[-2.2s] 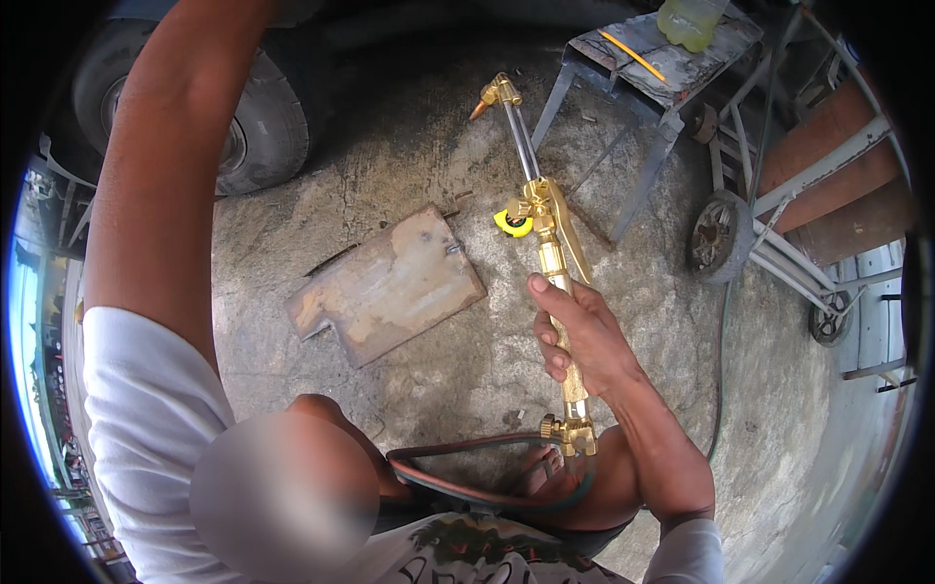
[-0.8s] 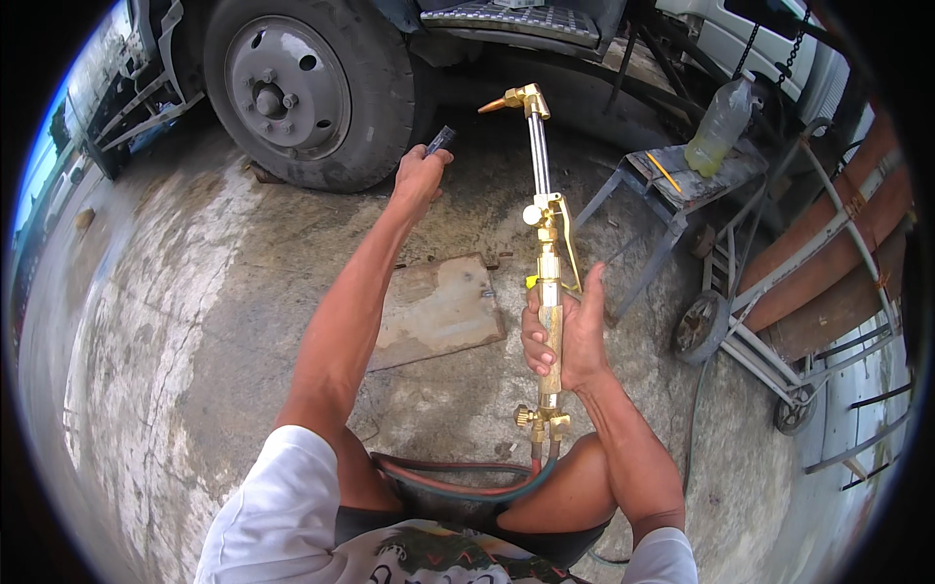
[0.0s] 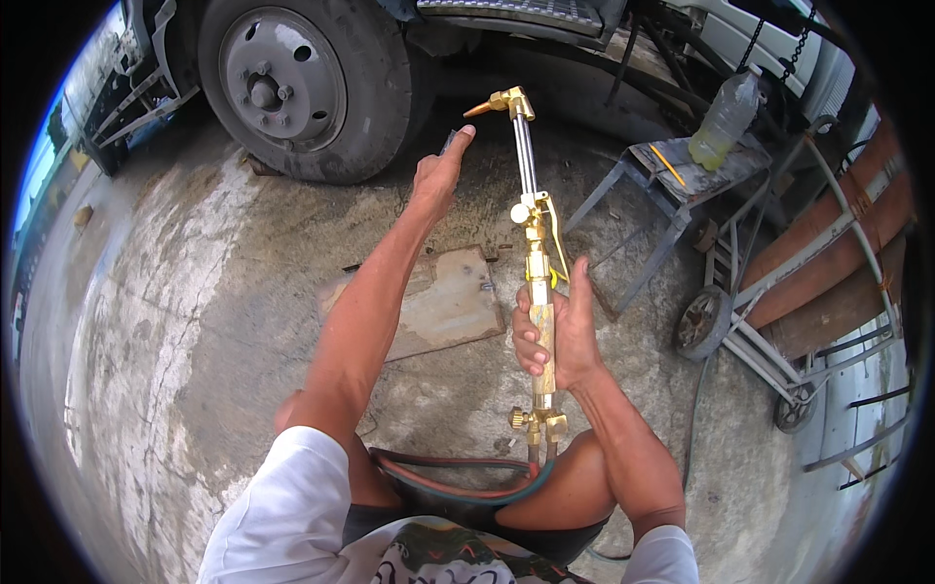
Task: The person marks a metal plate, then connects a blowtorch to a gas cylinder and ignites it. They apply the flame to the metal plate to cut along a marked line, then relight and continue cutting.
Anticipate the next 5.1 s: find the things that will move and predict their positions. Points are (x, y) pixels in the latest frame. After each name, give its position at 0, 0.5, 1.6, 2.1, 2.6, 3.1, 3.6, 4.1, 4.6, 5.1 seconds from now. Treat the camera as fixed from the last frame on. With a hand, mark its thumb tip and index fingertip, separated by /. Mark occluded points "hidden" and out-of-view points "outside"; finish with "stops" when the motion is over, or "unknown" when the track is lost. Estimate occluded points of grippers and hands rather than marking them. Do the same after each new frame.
brass cutting torch with hoses: (538, 263) (531, 260) (559, 252) (546, 258) (548, 258) (551, 259) (550, 259) (547, 261) (546, 264) (554, 269)
small black lighter: (449, 142) (487, 209) (490, 320) (549, 206) (541, 196) (548, 195) (546, 195) (498, 201) (486, 268) (500, 321)
left hand: (471, 133)/(448, 170) (510, 212)/(489, 233) (521, 301)/(507, 269) (548, 196)/(514, 209) (551, 202)/(523, 217) (559, 202)/(525, 215) (556, 203)/(524, 218) (534, 188)/(511, 234) (506, 254)/(500, 298) (507, 318)/(499, 336)
right hand: (591, 260)/(527, 309) (589, 254)/(522, 302) (608, 245)/(544, 285) (593, 247)/(532, 288) (592, 250)/(535, 291) (595, 251)/(538, 290) (597, 254)/(538, 292) (597, 254)/(540, 295) (584, 257)/(538, 298) (590, 257)/(549, 303)

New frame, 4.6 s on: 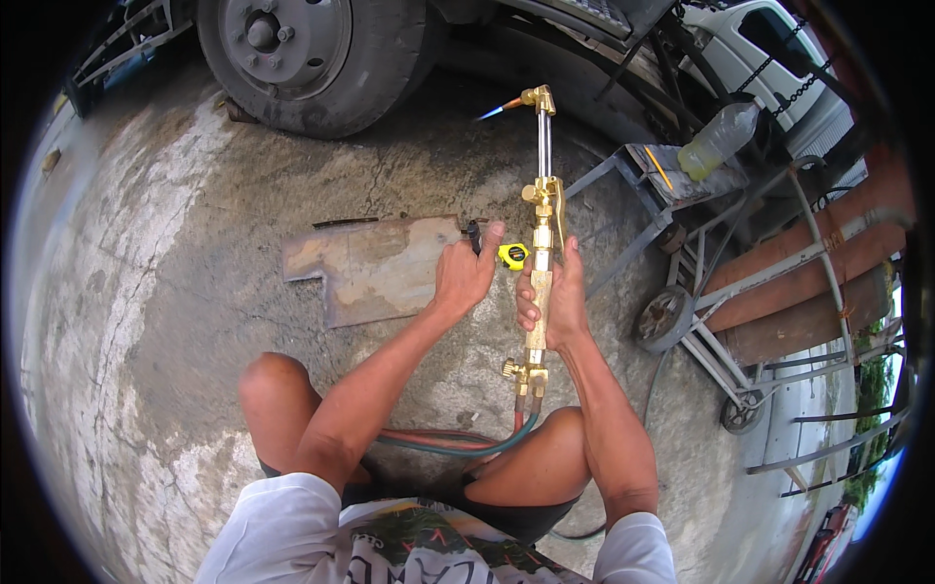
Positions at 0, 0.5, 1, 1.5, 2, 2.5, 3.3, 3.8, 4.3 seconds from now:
brass cutting torch with hoses: (542, 239) (547, 245) (517, 326) (495, 335) (496, 341) (507, 338) (492, 339) (485, 342) (485, 342)
small black lighter: (475, 237) (476, 292) (473, 335) (469, 342) (460, 354) (476, 408) (459, 338) stops
left hand: (500, 225)/(483, 269) (484, 290)/(472, 307) (492, 344)/(495, 351) (491, 349)/(495, 347) (483, 360)/(477, 367) (489, 426)/(490, 421) (480, 340)/(479, 344) (485, 338)/(478, 343) (487, 336)/(478, 343)
right hand: (579, 238)/(529, 272) (585, 239)/(538, 278) (543, 328)/(506, 354) (516, 344)/(487, 368) (520, 342)/(488, 364) (532, 339)/(497, 358) (514, 343)/(484, 367) (503, 344)/(478, 368) (502, 343)/(477, 367)

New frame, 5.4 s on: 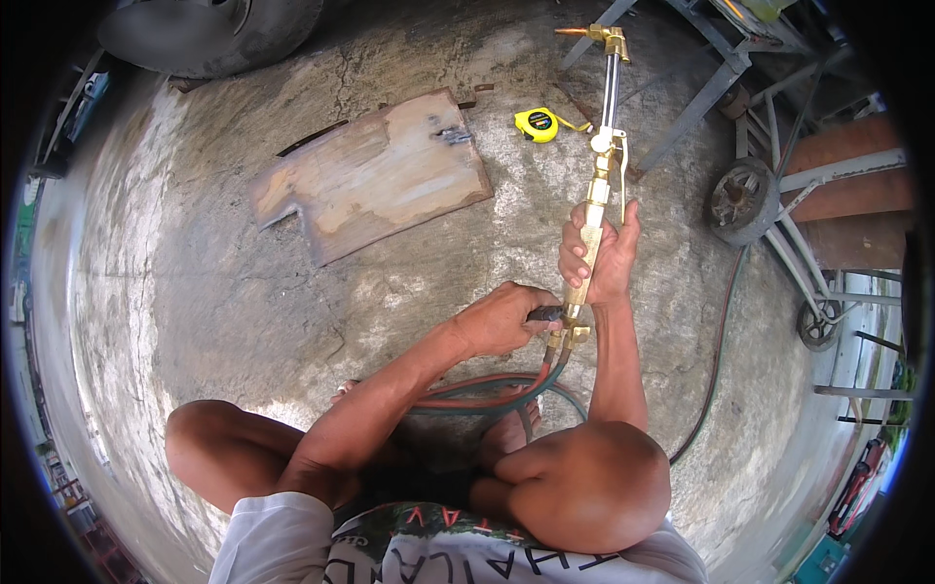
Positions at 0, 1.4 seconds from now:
small black lighter: (545, 314) (569, 383)
left hand: (548, 329)/(551, 313) (557, 364)/(599, 335)
right hand: (640, 204)/(581, 225) (667, 226)/(591, 230)

